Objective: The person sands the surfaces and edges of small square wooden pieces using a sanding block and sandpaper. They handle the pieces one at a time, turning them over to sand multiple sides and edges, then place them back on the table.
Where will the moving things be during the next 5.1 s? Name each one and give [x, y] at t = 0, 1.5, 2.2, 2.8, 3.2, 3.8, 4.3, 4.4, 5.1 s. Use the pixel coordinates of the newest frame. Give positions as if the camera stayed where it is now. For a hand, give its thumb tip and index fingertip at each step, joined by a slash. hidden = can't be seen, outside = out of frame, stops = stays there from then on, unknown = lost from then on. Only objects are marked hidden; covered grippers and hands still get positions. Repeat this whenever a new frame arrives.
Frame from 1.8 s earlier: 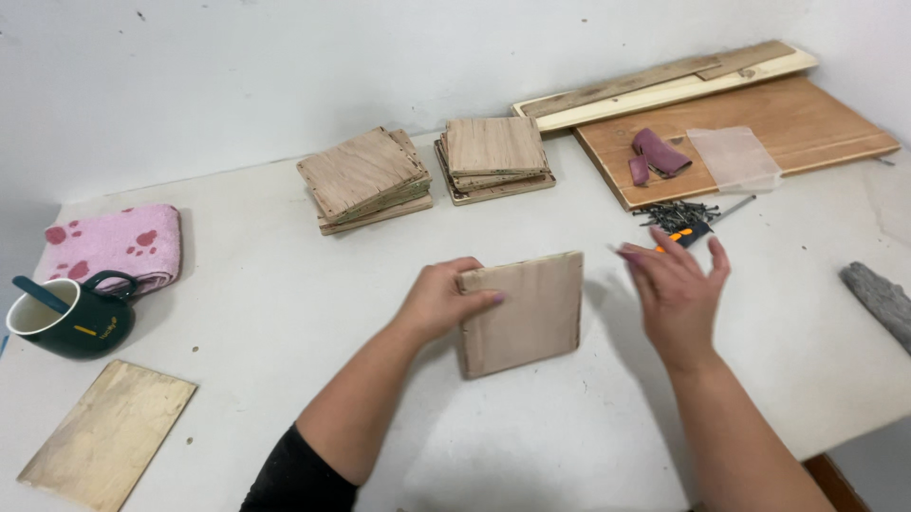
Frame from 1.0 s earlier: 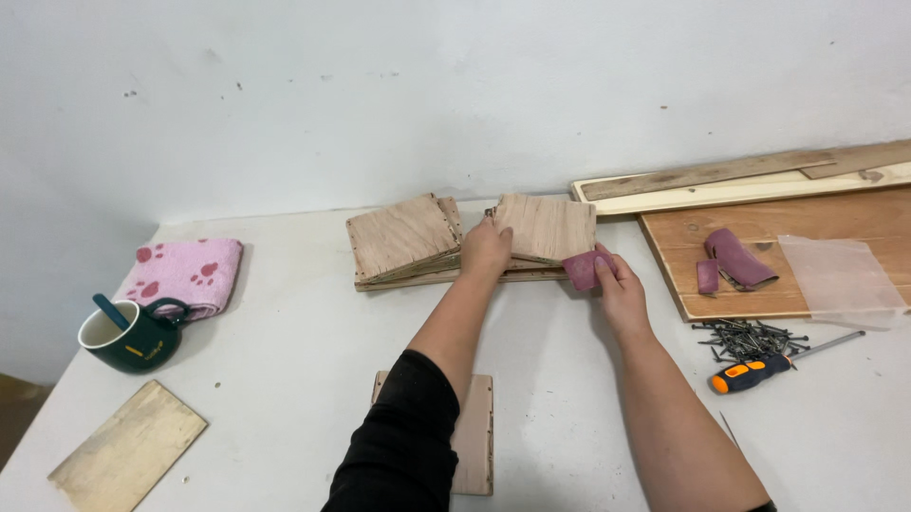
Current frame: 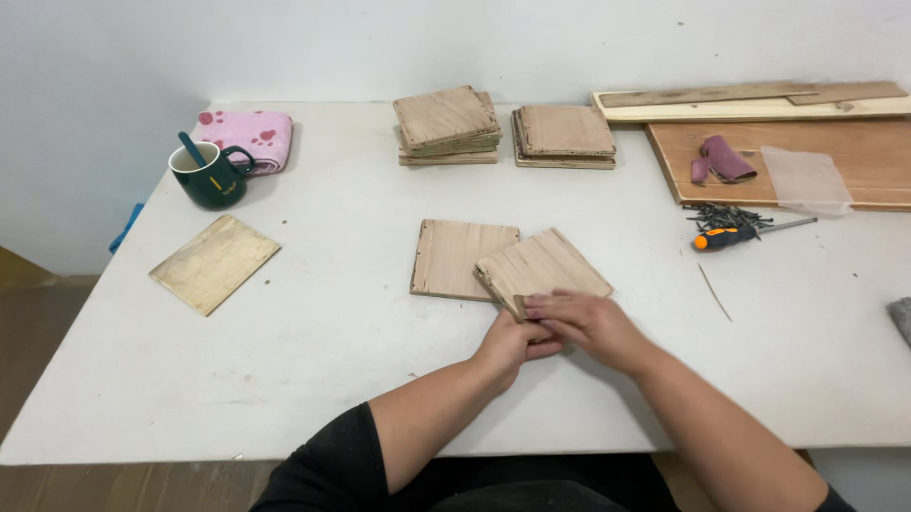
square plywood piece: [544, 276] [548, 276] [571, 279] [581, 271] [598, 278] [595, 308] [612, 273] stops
small purple sandpaper piece: [528, 306] [555, 223] [546, 272] [657, 283] [676, 253] [636, 233] [653, 262] [672, 255] [669, 255]
left hand: [555, 329]/[545, 301] [564, 327]/[548, 302] [561, 328]/[552, 308] [557, 322]/[546, 298] [587, 311]/[569, 287] [592, 313]/[587, 274] [594, 291]/[592, 269] stops
right hand: [542, 321]/[527, 310] [556, 238]/[549, 226] [562, 284]/[543, 272] [667, 296]/[662, 287] [678, 262]/[661, 250] [652, 236]/[638, 251] [654, 266]/[634, 255] [687, 274]/[668, 263] [670, 269]/[658, 257]

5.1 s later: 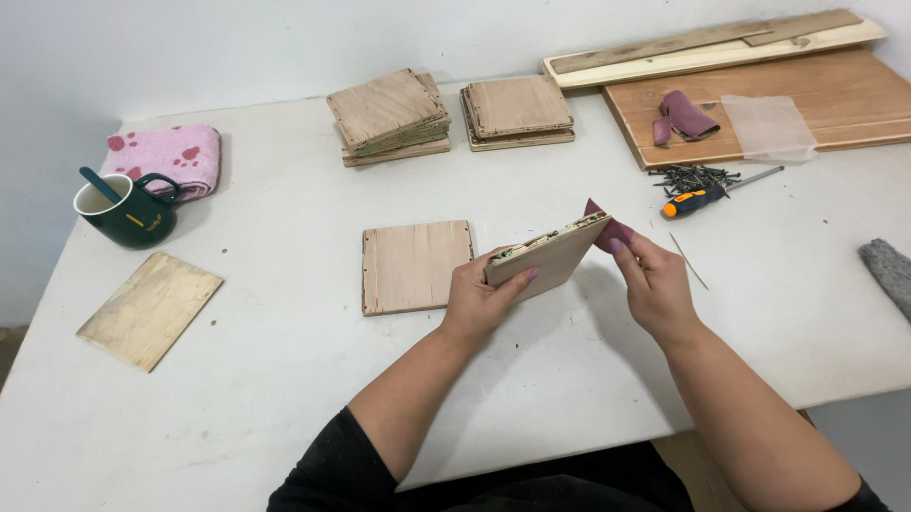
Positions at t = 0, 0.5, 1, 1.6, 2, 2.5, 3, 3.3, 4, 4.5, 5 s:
square plywood piece: [548, 259] [546, 260] [544, 259] [545, 264] [544, 260] [537, 256] [537, 214] [558, 214] [521, 203] [543, 217] [561, 219]
small purple sandpaper piece: [609, 229] [585, 266] [516, 244] [561, 233] [505, 247] [523, 223] [623, 204] [638, 135] [546, 248] [575, 234] [640, 216]
left hand: [540, 275]/[535, 258] [537, 274]/[530, 257] [526, 277]/[523, 261] [540, 278]/[537, 258] [537, 275]/[531, 261] [525, 272]/[520, 257] [502, 234]/[512, 212] [516, 269]/[519, 238] [478, 210]/[475, 210] [496, 226]/[494, 223] [505, 238]/[511, 224]
right hand: [612, 243]/[599, 232] [585, 273]/[577, 270] [533, 265]/[512, 247] [570, 243]/[561, 238] [518, 266]/[503, 259] [538, 245]/[516, 231] [631, 217]/[623, 186] [657, 139]/[654, 112] [534, 282]/[525, 268] [567, 265]/[556, 254] [627, 245]/[625, 233]

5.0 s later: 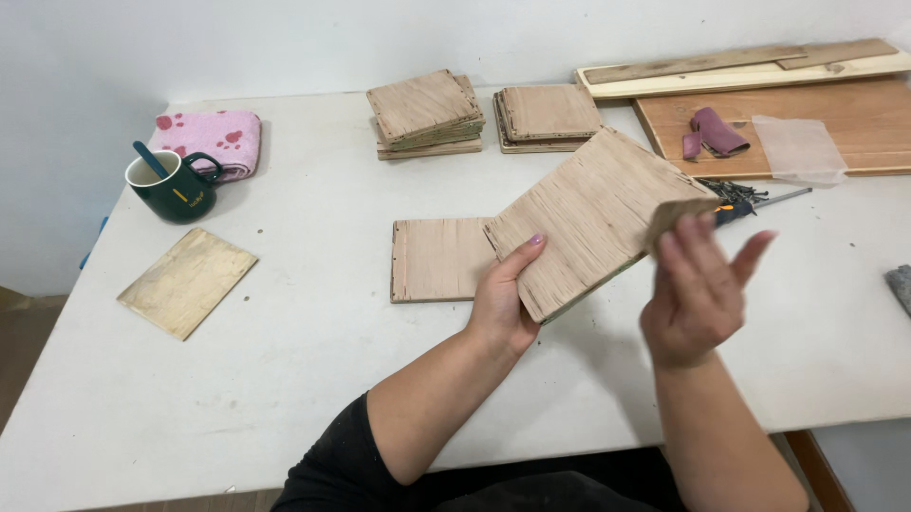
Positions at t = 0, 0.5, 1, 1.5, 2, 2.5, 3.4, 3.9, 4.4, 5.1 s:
square plywood piece: [598, 223] [565, 247] [557, 249] [559, 250] [550, 252] [554, 250] [562, 254] [557, 259] [575, 258] [578, 264]
small purple sandpaper piece: [679, 225] [559, 274] [619, 241] [543, 301] [592, 269] [588, 244] [552, 256] [608, 234] [552, 257] [557, 252]
left hand: [542, 237]/[545, 226] [535, 228]/[528, 240] [516, 237]/[519, 243] [517, 233]/[522, 239] [518, 235]/[517, 242] [537, 256]/[531, 249] [543, 297]/[541, 255] [538, 302]/[537, 262] [550, 284]/[555, 267] [550, 297]/[555, 279]
right hand: [663, 252]/[663, 239] [556, 306]/[545, 285] [619, 267]/[609, 247] [555, 333]/[532, 311] [592, 293]/[579, 274] [593, 266]/[583, 248] [560, 280]/[541, 266] [610, 254]/[600, 241] [562, 289]/[552, 273] [548, 284]/[532, 271]

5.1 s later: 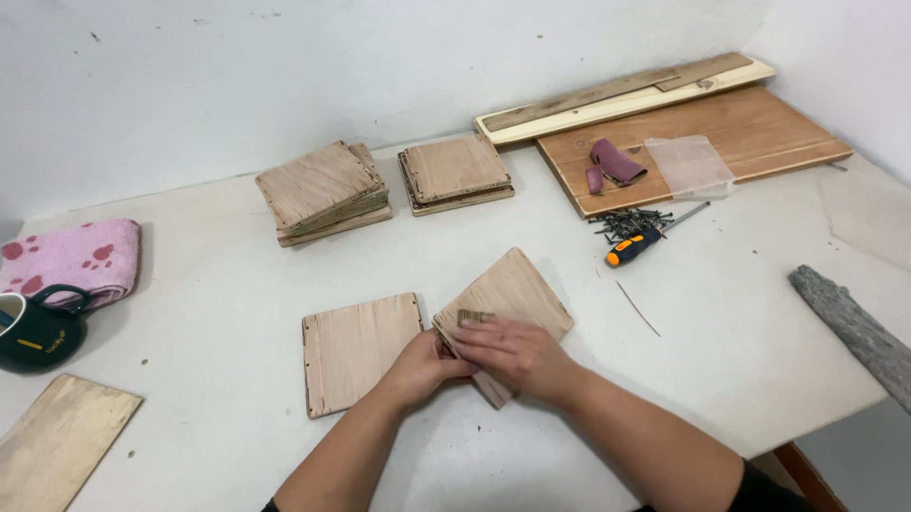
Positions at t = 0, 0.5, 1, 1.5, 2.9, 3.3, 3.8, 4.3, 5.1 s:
square plywood piece: [503, 326] [502, 333] [519, 313] [570, 307] [563, 309] [566, 308] [562, 304] [559, 303] [570, 279]
small purple sandpaper piece: [475, 323] [514, 267] [498, 309] [574, 273] [593, 281] [555, 317] [565, 290] [555, 299] [647, 241]
left hand: [480, 368]/[483, 344] [487, 368]/[487, 345] [491, 352]/[491, 325] [530, 319]/[531, 283] [525, 335]/[531, 298] [522, 336]/[529, 298] [526, 333]/[530, 294] [521, 330]/[527, 293] [505, 292]/[511, 252]
right hand: [472, 360]/[454, 349] [520, 291]/[503, 277] [517, 333]/[500, 322] [555, 293]/[568, 292] [589, 276]/[599, 296] [549, 319]/[565, 330] [567, 272]/[572, 290] [554, 296]/[565, 310] [669, 233]/[661, 238]

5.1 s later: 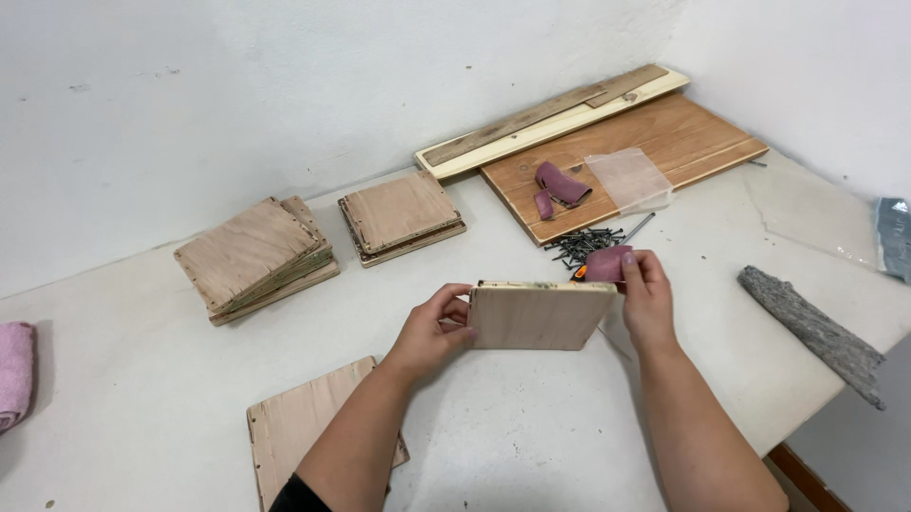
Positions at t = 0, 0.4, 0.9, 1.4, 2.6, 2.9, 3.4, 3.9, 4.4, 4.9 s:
square plywood piece: [539, 314] [507, 328] [513, 327] [544, 323] [540, 327] [543, 326] [545, 336] stops
small purple sandpaper piece: [608, 265] [520, 311] [520, 307] [571, 246] [513, 281] [510, 279] [554, 262] [522, 269] [551, 255] [557, 253]
left hand: [476, 338]/[476, 294] [469, 308]/[465, 307] [506, 332]/[496, 314] [520, 350]/[512, 320] [519, 356]/[514, 333] stops
right hand: [628, 254]/[621, 260] [540, 292]/[535, 302] [531, 297]/[530, 297] [564, 267]/[564, 263] [509, 304]/[508, 302] [511, 302]/[510, 300] [566, 272]/[564, 269] [529, 286]/[531, 285] [555, 268]/[558, 270] [554, 274]/[557, 277]

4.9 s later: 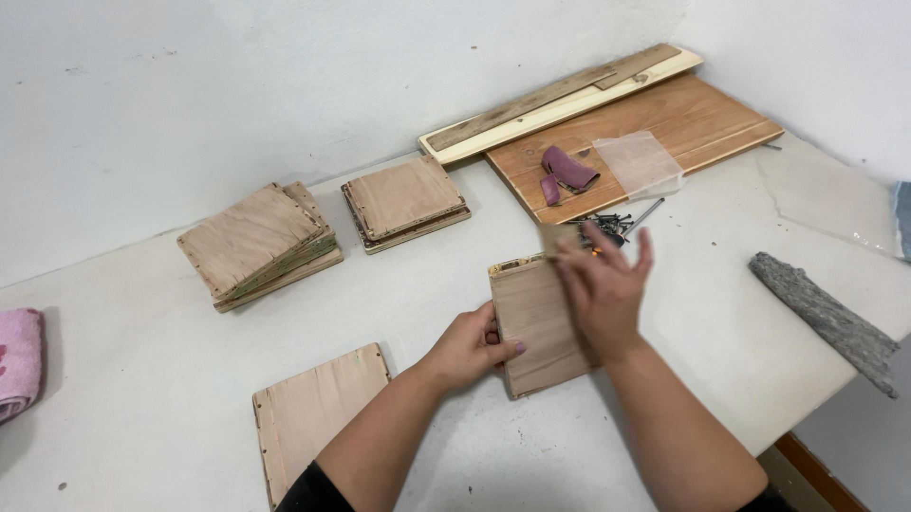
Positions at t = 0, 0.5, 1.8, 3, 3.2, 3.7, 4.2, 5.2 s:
square plywood piece: [547, 321] [547, 324] [545, 324] [534, 320] [518, 331] [518, 337] [505, 299] [495, 297]
small purple sandpaper piece: [559, 239] [556, 240] [563, 242] [487, 288] [511, 274] [496, 275] [537, 265] [523, 272]
left hand: [523, 346]/[519, 322] [523, 348]/[519, 323] [522, 347]/[517, 322] [506, 337]/[508, 313] [497, 324]/[500, 306] [508, 346]/[502, 306] [483, 306]/[476, 283] [468, 297]/[456, 279]
right hand: [557, 260]/[559, 263] [557, 258]/[559, 259] [563, 261]/[565, 262] [489, 312]/[493, 312] [508, 301]/[511, 297] [501, 295]/[503, 294] [535, 282]/[541, 278] [526, 278]/[532, 278]

